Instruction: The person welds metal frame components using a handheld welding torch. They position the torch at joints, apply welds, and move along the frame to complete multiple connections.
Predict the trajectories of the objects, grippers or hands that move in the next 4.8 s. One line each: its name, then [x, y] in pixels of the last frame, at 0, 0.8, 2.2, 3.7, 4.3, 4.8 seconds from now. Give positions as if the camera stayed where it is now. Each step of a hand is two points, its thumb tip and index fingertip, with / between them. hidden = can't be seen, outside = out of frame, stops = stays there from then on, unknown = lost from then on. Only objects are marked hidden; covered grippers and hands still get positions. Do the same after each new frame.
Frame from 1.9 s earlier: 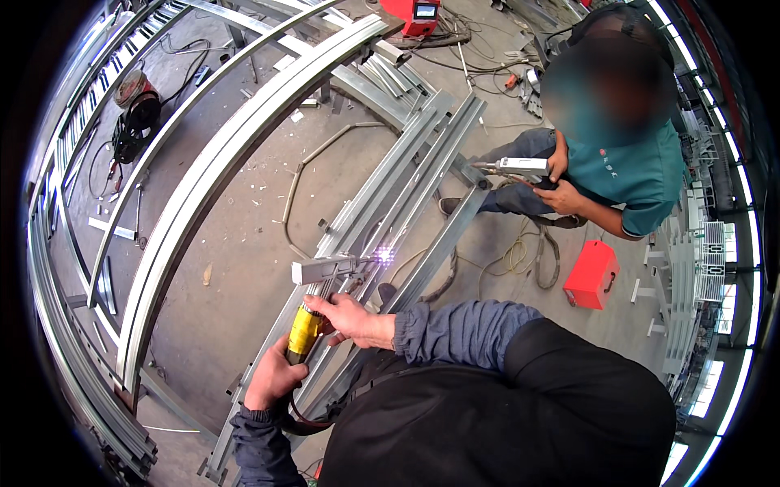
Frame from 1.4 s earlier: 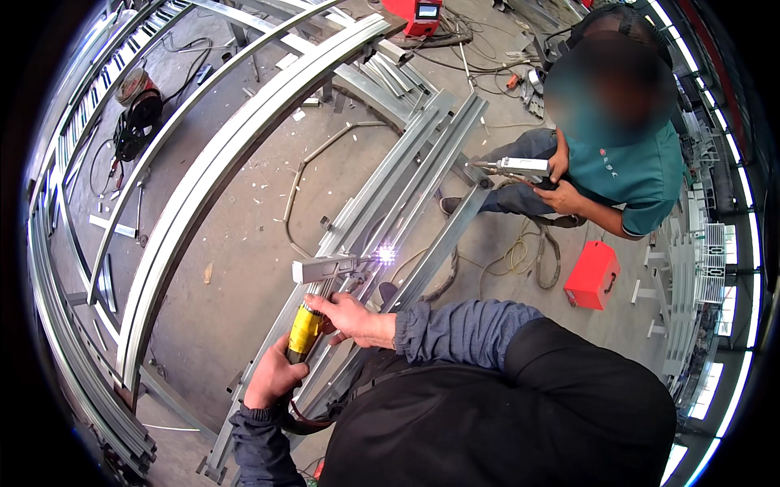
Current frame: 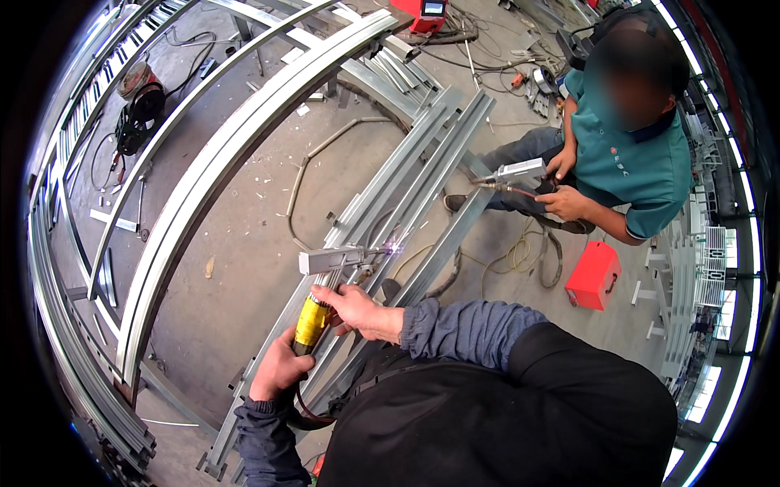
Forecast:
handheld welding torch with yellow-taped grip: [319, 300] [320, 302] [356, 298] [511, 136] stops
left hand: [312, 358]/[310, 327] [313, 362]/[310, 332] [368, 357]/[345, 317] [519, 170]/[502, 136] stops
right hand: [315, 286]/[318, 302] [316, 288]/[319, 306] [360, 280]/[343, 270] [517, 132]/[498, 131] stops

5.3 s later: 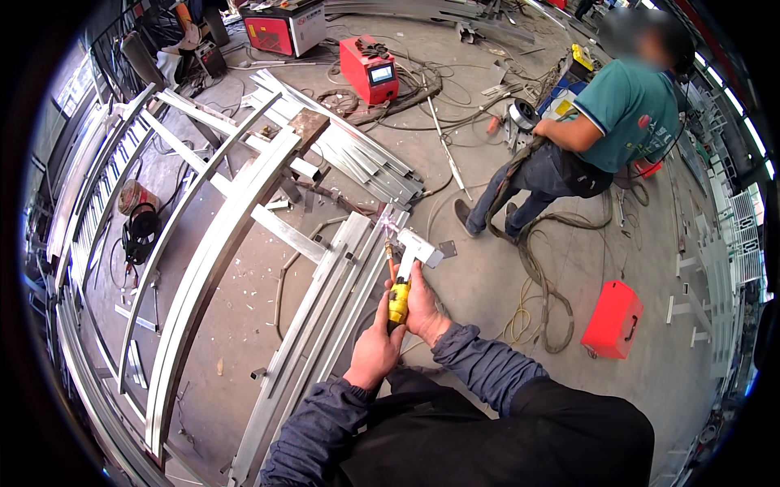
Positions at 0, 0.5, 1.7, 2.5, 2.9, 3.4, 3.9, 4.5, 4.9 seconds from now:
handheld welding torch with yellow-taped grip: [402, 279] [400, 283] [398, 286] [400, 280] [399, 279] [398, 281] [394, 284] [331, 271] [332, 267]
left hand: [404, 329]/[383, 292] [402, 332]/[381, 295] [401, 336]/[381, 302] [402, 331]/[382, 289] [400, 329]/[381, 291] [400, 332]/[379, 293] [400, 338]/[376, 298] [331, 333]/[320, 290] [333, 321]/[325, 284]
right hand: [417, 263]/[394, 270] [416, 266]/[393, 273] [413, 270]/[389, 276] [417, 263]/[394, 267] [414, 262]/[391, 268] [413, 263]/[391, 270] [410, 267]/[387, 273] [329, 267]/[332, 265] [330, 262]/[335, 263]

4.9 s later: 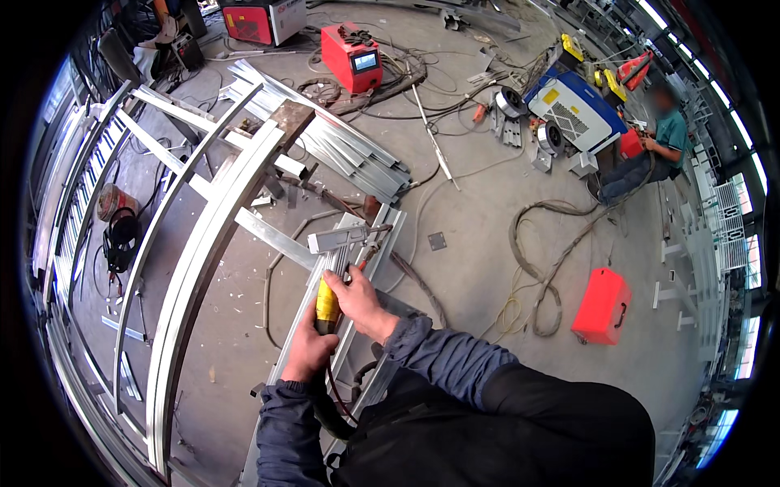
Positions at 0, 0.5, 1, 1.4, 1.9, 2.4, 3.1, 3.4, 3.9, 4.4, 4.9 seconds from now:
handheld welding torch with yellow-taped grip: [330, 278] [326, 271] [326, 270] [325, 272] [324, 274] [325, 276] [329, 302] [319, 291] [423, 412] [433, 416] [357, 359]
left hand: [335, 336]/[324, 296] [328, 332]/[317, 293] [328, 334]/[314, 294] [327, 334]/[314, 294] [326, 337]/[312, 296] [327, 340]/[311, 298] [346, 371]/[333, 323] [369, 365]/[325, 316] [460, 461]/[469, 420] [453, 423]/[468, 417] [341, 449]/[334, 436]
right hand: [328, 273]/[332, 272] [326, 263]/[329, 265] [327, 264]/[326, 267] [326, 265]/[327, 267] [325, 267]/[326, 270] [325, 269]/[327, 272] [342, 333]/[358, 282] [354, 424]/[348, 367] [484, 452]/[478, 420] [521, 434]/[513, 412] [394, 354]/[389, 340]

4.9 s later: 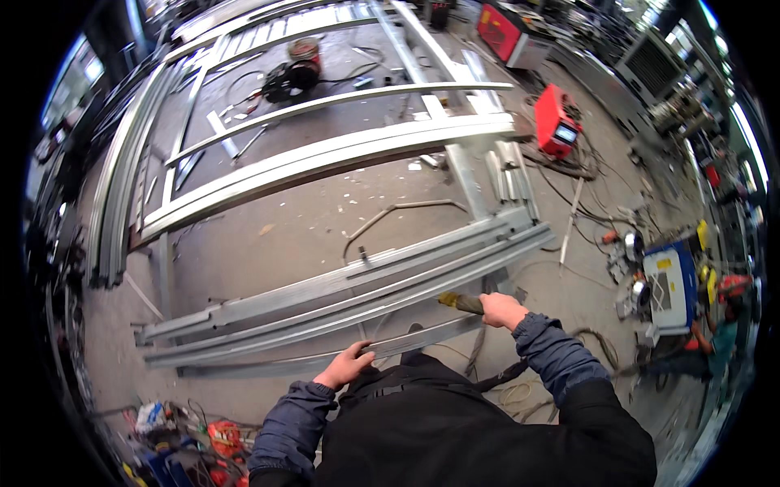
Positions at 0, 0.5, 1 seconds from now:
left hand: [373, 354]/[370, 343] [337, 465]/[341, 465] [250, 437]/[248, 434]
right hand: [485, 317]/[487, 306] [451, 306]/[454, 300] [335, 332]/[316, 301]

